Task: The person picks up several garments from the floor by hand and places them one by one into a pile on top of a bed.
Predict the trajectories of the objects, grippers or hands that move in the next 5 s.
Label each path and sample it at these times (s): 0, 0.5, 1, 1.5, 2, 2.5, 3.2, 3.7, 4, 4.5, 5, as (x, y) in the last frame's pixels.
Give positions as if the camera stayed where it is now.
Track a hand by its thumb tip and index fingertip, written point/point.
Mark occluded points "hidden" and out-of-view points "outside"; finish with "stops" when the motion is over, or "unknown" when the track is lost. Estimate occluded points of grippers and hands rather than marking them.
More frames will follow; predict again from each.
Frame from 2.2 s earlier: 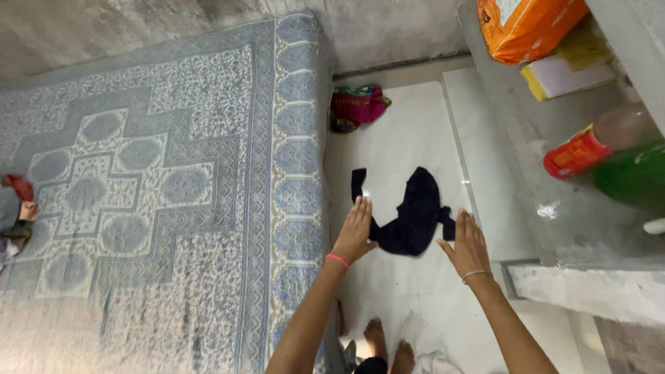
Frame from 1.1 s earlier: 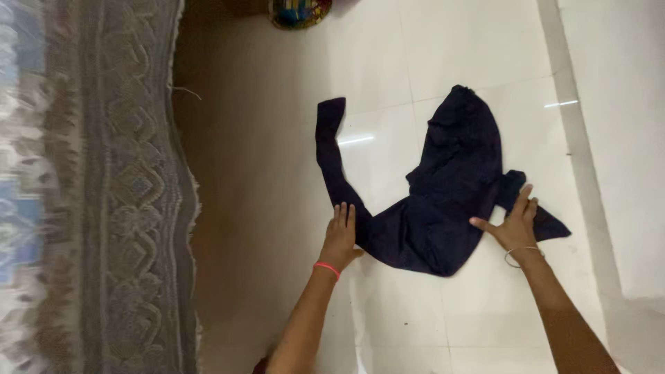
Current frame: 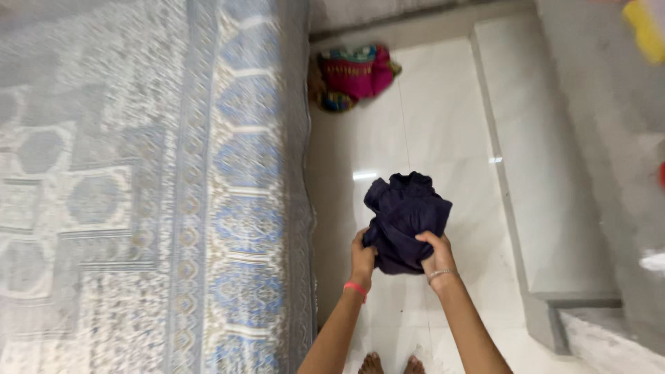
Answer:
dark purple garment: (406, 223) (415, 251) (343, 290) outside outside outside outside outside outside outside outside
left hand: (374, 251)/(373, 228) (370, 265)/(384, 249) (274, 348)/(301, 325) outside outside outside outside outside outside outside outside
right hand: (420, 235)/(419, 218) (423, 309)/(421, 276) (331, 373)/(334, 318) outside outside outside outside outside outside outside outside

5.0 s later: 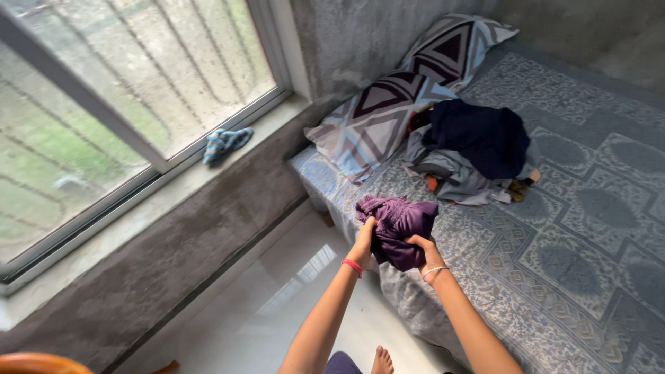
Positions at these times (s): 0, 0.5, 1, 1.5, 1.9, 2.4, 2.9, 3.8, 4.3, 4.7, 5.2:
dark purple garment: (399, 230) (471, 183) (475, 144) (472, 143) (471, 145) (468, 136) (468, 136) (468, 136) (468, 136) (468, 136) hidden
left hand: (375, 219)/(382, 224) (449, 170)/(456, 178) (455, 132)/(445, 118) (441, 172)/(463, 149) (443, 173)/(461, 150) (447, 165)/(466, 140) (497, 179)/(530, 160) outside outside outside outside
right hand: (411, 240)/(407, 238) (477, 188)/(479, 185) (478, 170)/(526, 163) (443, 181)/(466, 156) (445, 178)/(465, 153) (454, 175)/(477, 152) (494, 190)/(533, 170) outside outside outside outside

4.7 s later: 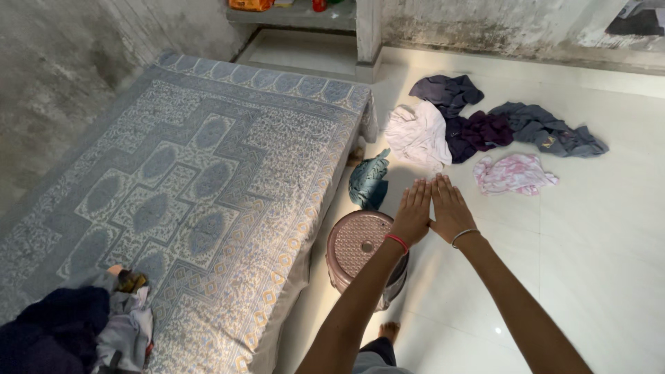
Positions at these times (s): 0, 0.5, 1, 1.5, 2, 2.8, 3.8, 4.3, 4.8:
left hand: (426, 216)/(427, 184) (462, 161)/(468, 128) (487, 128)/(490, 95) (490, 103)/(491, 72) (441, 83)/(436, 59) (379, 44)/(371, 23) (314, 8)/outside (280, 10)/outside (261, 30)/(247, 21)
right hand: (428, 221)/(434, 181) (464, 167)/(475, 125) (488, 131)/(495, 91) (494, 106)/(496, 68) (445, 86)/(440, 55) (382, 44)/(374, 19) (318, 5)/outside (282, 10)/outside (258, 23)/(248, 17)

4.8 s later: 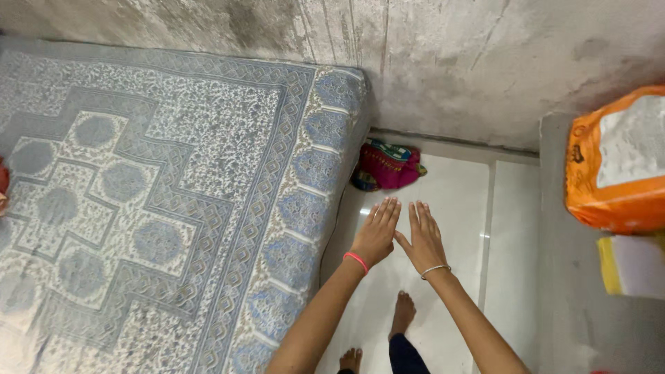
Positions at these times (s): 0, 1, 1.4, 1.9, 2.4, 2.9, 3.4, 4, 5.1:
pink multicolored patterned garment: (388, 165) (388, 165) (378, 164) (382, 187) (413, 187) (388, 187) (307, 224) (176, 369) outside
left hand: (387, 238)/(397, 204) (369, 209)/(371, 192) (378, 210)/(371, 189) (371, 180)/(368, 171) (392, 171)/(388, 166) (339, 180)/(358, 176) (263, 239)/(266, 226) outside outside
right hand: (394, 233)/(412, 203) (385, 201)/(386, 188) (389, 183)/(388, 181) (417, 177)/(409, 179) (447, 181)/(428, 177) (408, 172)/(388, 165) (316, 200)/(298, 205) (177, 337)/(171, 351) outside

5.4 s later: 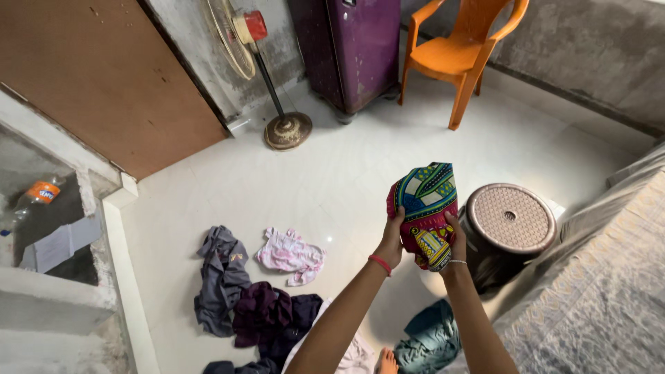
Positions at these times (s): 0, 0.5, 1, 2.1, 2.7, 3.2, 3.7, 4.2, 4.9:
pink multicolored patterned garment: (425, 211) (431, 155) (455, 105) (606, 96) outside outside outside outside outside
left hand: (403, 203)/(411, 200) (409, 145)/(416, 142) (431, 85)/(438, 86) (598, 52)/(600, 70) outside outside outside outside outside
right hand: (447, 213)/(433, 210) (449, 155)/(430, 161) (465, 101)/(458, 104) (640, 62)/(633, 64) outside outside outside outside outside

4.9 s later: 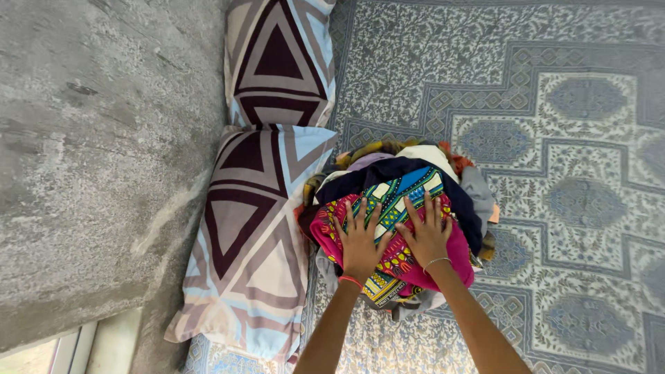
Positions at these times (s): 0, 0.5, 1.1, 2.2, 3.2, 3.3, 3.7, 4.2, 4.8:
pink multicolored patterned garment: (393, 231) (389, 228) (406, 209) stops
left hand: (389, 231)/(377, 203) (387, 229)/(378, 201) (476, 313)/(513, 286) outside outside outside outside outside outside
right hand: (397, 226)/(406, 199) (406, 229)/(416, 202) (474, 300)/(509, 264) outside outside outside outside outside outside

